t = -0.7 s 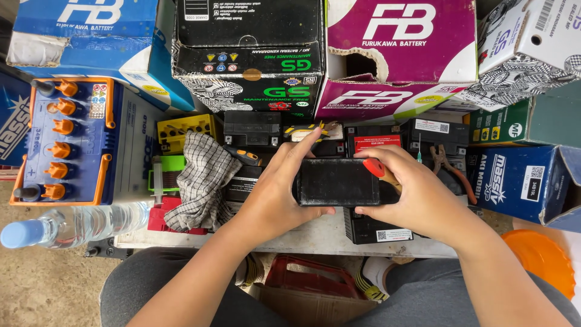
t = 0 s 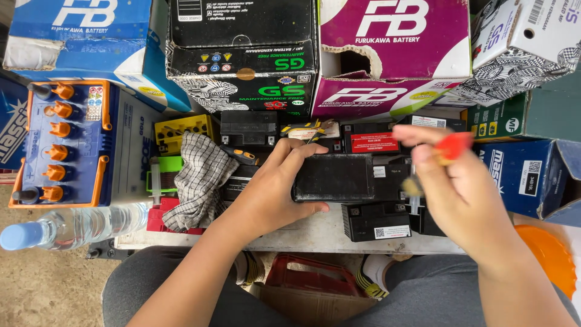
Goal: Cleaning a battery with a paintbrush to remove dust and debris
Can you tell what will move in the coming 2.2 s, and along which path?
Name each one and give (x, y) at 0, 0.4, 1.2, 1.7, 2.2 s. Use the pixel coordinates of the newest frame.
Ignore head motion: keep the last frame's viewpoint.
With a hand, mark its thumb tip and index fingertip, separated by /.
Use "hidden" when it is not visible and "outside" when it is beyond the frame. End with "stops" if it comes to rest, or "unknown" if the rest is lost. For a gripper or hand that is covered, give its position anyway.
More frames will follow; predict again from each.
paintbrush with red-tipped wooden handle: (436, 160) (436, 167) (425, 169) (422, 161) (398, 160)
left hand: (324, 210)/(325, 152) (318, 211)/(324, 143) (316, 211)/(314, 143) (315, 213)/(306, 127) (317, 211)/(306, 124)
right hand: (420, 151)/(396, 133) (437, 158)/(412, 140) (423, 159)/(404, 160) (418, 158)/(408, 152) (384, 158)/(384, 150)

